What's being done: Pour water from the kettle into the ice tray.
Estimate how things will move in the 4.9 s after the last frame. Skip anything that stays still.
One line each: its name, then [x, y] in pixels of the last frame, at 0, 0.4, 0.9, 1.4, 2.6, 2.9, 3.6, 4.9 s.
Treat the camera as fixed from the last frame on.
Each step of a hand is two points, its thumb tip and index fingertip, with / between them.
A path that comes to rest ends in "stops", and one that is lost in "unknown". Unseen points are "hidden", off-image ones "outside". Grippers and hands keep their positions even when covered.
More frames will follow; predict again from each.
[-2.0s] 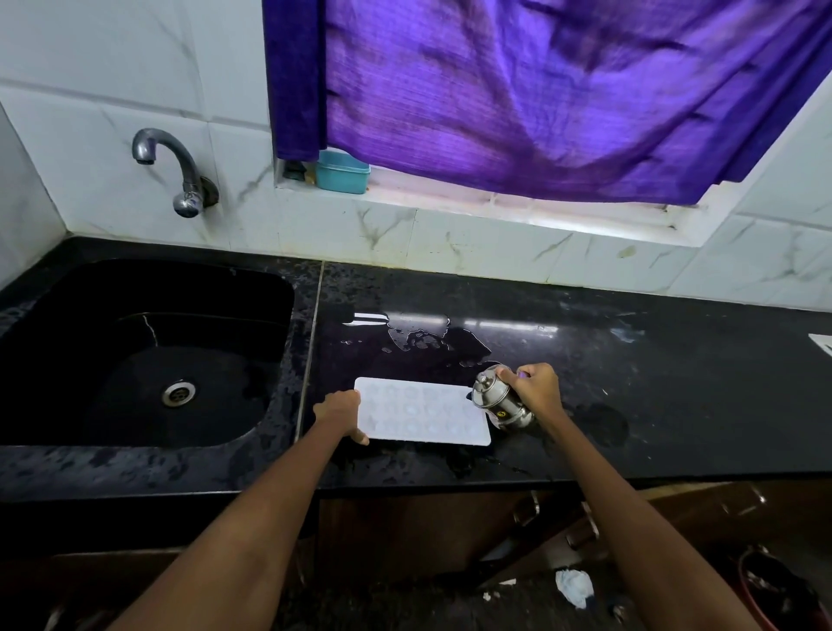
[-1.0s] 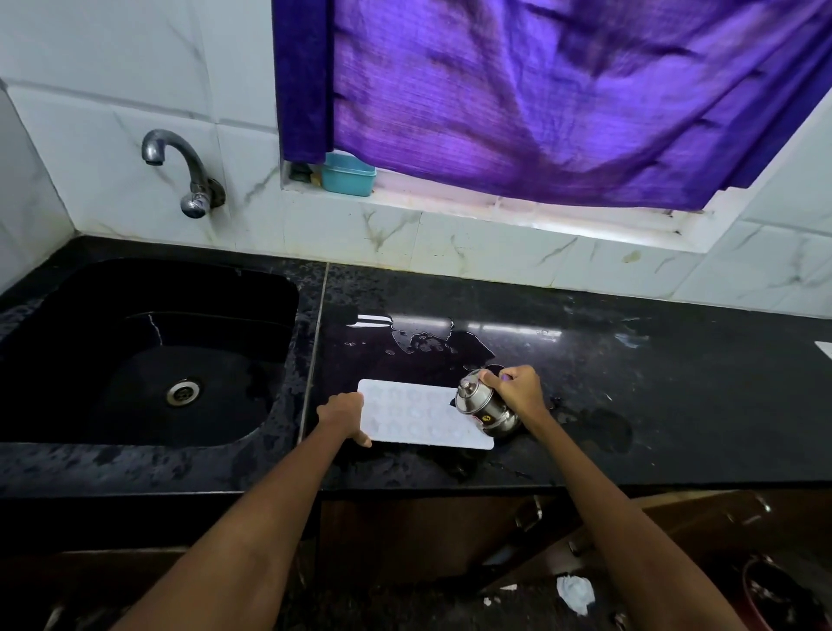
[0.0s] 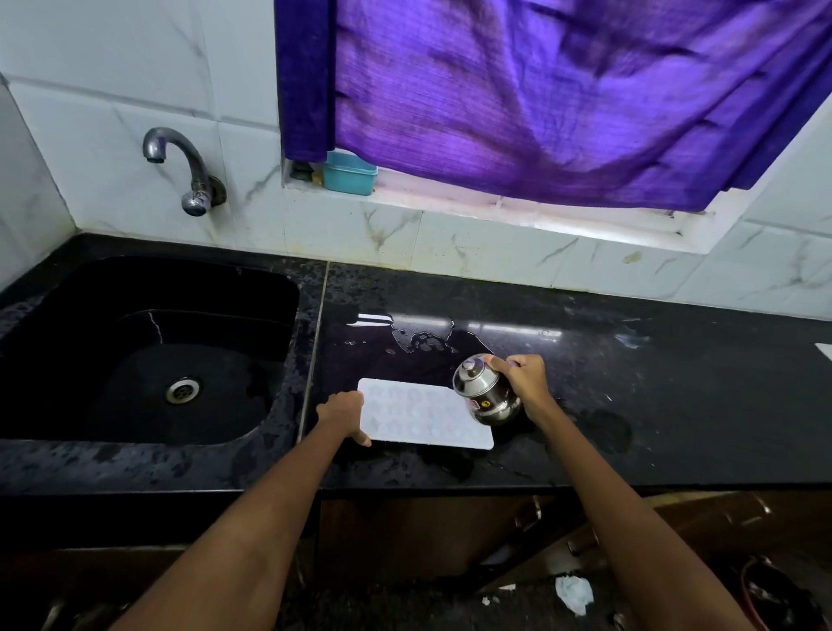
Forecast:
small steel kettle: [486, 390] [469, 395] [467, 391] [466, 390] [448, 387] [447, 383] [418, 394] [418, 406]
right hand: [485, 362]/[517, 375] [466, 367]/[493, 380] [462, 364]/[491, 376] [467, 363]/[492, 375] [441, 357]/[469, 370] [445, 354]/[474, 366] [411, 363]/[437, 376] [408, 377]/[441, 385]

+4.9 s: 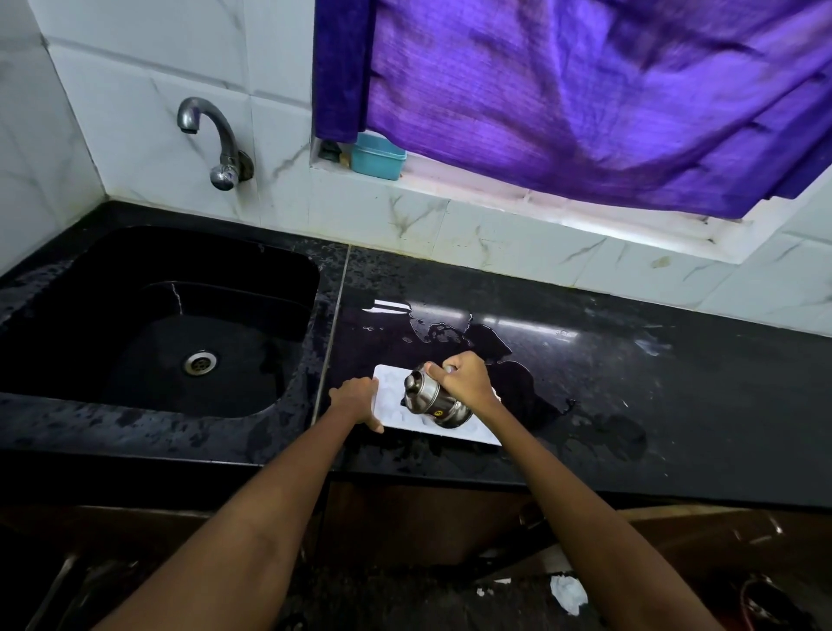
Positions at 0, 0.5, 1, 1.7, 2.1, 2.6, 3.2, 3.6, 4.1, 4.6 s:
small steel kettle: [435, 397] [439, 395] [449, 386] [452, 401] [458, 400] [480, 393] [476, 401] [480, 402] [502, 401] [500, 408]
right hand: [427, 367]/[460, 377] [431, 364]/[463, 375] [445, 359]/[478, 369] [444, 370]/[475, 381] [452, 369]/[483, 380] [476, 365]/[507, 375] [471, 371]/[500, 383] [477, 372]/[507, 385] [498, 371]/[526, 387] [495, 379]/[524, 392]

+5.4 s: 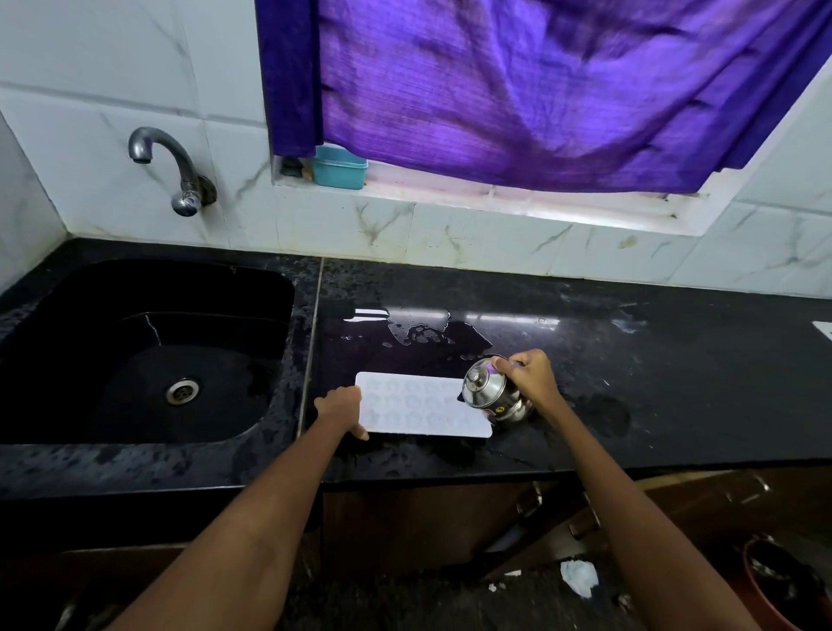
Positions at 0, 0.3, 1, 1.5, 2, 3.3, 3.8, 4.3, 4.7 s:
small steel kettle: [495, 390] [501, 398] [498, 404] [514, 393] [512, 402] [522, 396] [540, 377] [555, 381] [555, 381]
left hand: [367, 438]/[353, 393] [366, 439]/[351, 399] [366, 439]/[351, 397] [366, 439]/[351, 400] [366, 439]/[351, 401] [366, 439]/[352, 399] [364, 439]/[351, 395] [364, 439]/[350, 396] [380, 419]/[357, 418]
right hand: [495, 365]/[522, 377] [499, 372]/[524, 385] [494, 376]/[516, 393] [518, 366]/[539, 383] [509, 376]/[530, 393] [542, 371]/[546, 386] [550, 380]/[543, 385] [581, 385]/[569, 395] [533, 392]/[516, 396]

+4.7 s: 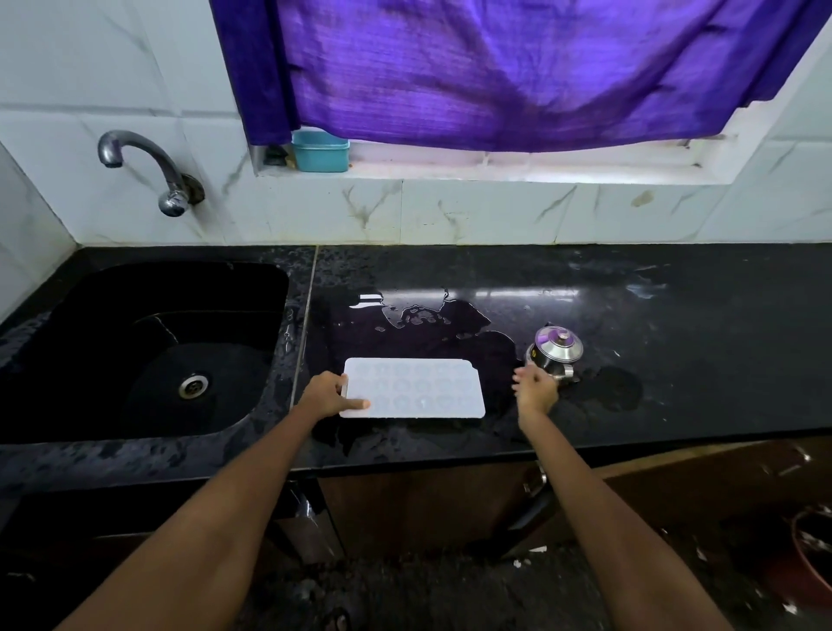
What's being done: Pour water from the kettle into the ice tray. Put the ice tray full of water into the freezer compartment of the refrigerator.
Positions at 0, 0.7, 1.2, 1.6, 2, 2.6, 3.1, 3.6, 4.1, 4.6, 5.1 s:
white ice tray: [412, 388] [415, 390] [444, 402] [451, 403] [449, 403] [498, 425] [551, 508] outside outside outside hidden
left hand: [367, 404]/[343, 404] [348, 386]/[347, 393] [372, 401]/[372, 402] [377, 396]/[377, 394] [370, 400]/[373, 397] [417, 393]/[415, 415] [479, 432]/[469, 454] [557, 557]/[542, 581] outside outside outside
right hand: [527, 368]/[511, 373] [481, 387]/[478, 389] [513, 396]/[508, 394] [523, 399]/[518, 397] [520, 397]/[516, 392] [576, 434]/[573, 432] [650, 571]/[646, 554] outside outside outside unknown

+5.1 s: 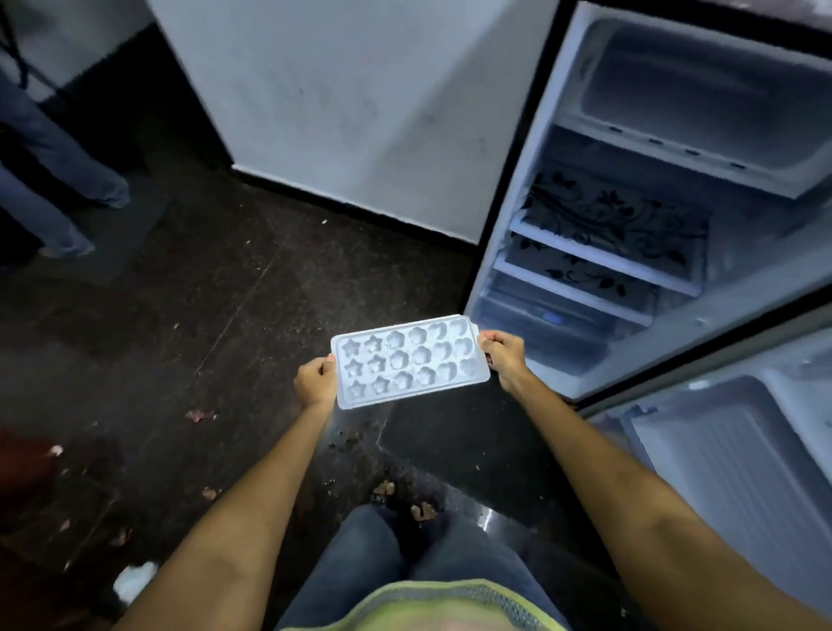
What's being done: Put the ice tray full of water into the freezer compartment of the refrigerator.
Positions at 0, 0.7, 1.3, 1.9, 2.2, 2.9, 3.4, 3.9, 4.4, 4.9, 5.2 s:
white ice tray: [410, 360] [518, 336] [586, 270] [639, 188] [654, 164] [657, 134] [654, 130] [664, 113] stops
maroon refrigerator door: [741, 468] [741, 468] [741, 468] [741, 468] [741, 468] [741, 468] [741, 468] [741, 468] [741, 468] outside outside
left hand: [328, 360]/[336, 374] [443, 298]/[452, 298] [528, 233]/[527, 227] [586, 144]/[585, 141] [597, 124]/[600, 120] [618, 89]/[607, 93] [605, 113]/[617, 82] [643, 237]/[657, 216] [776, 438]/[820, 426] outside outside
right hand: [478, 344]/[474, 342] [597, 365]/[592, 355] [693, 289]/[687, 277] [737, 211]/[737, 204] [761, 178]/[763, 174] [770, 125]/[755, 137] [777, 140]/[763, 144] [762, 266]/[758, 266] outside outside outside

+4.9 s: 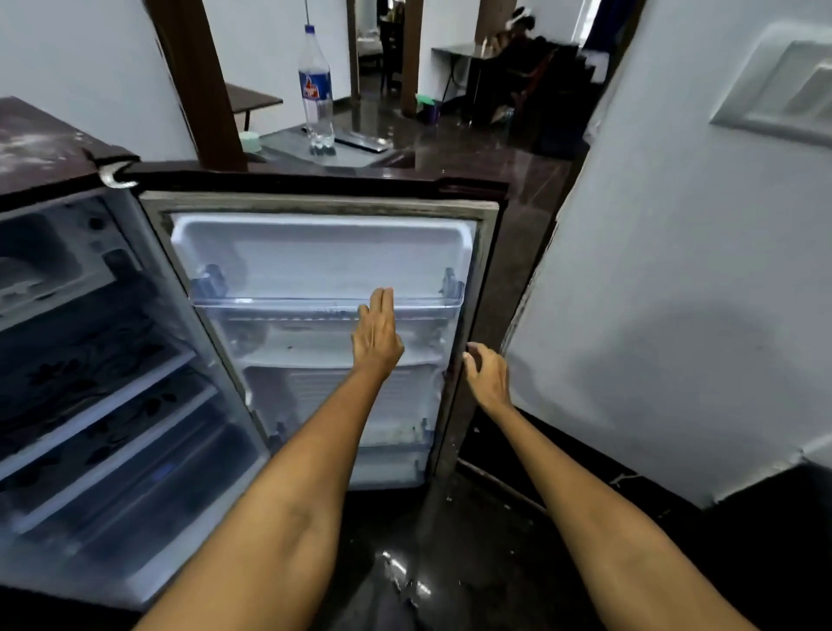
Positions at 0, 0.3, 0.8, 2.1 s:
maroon refrigerator door: [331, 325] [338, 331] [322, 370] [113, 352]
left hand: [383, 331]/[386, 290] [377, 346]/[383, 312] [284, 449]/[291, 385] outside
right hand: [468, 356]/[471, 349] [465, 381]/[469, 375] [470, 448]/[479, 435] outside

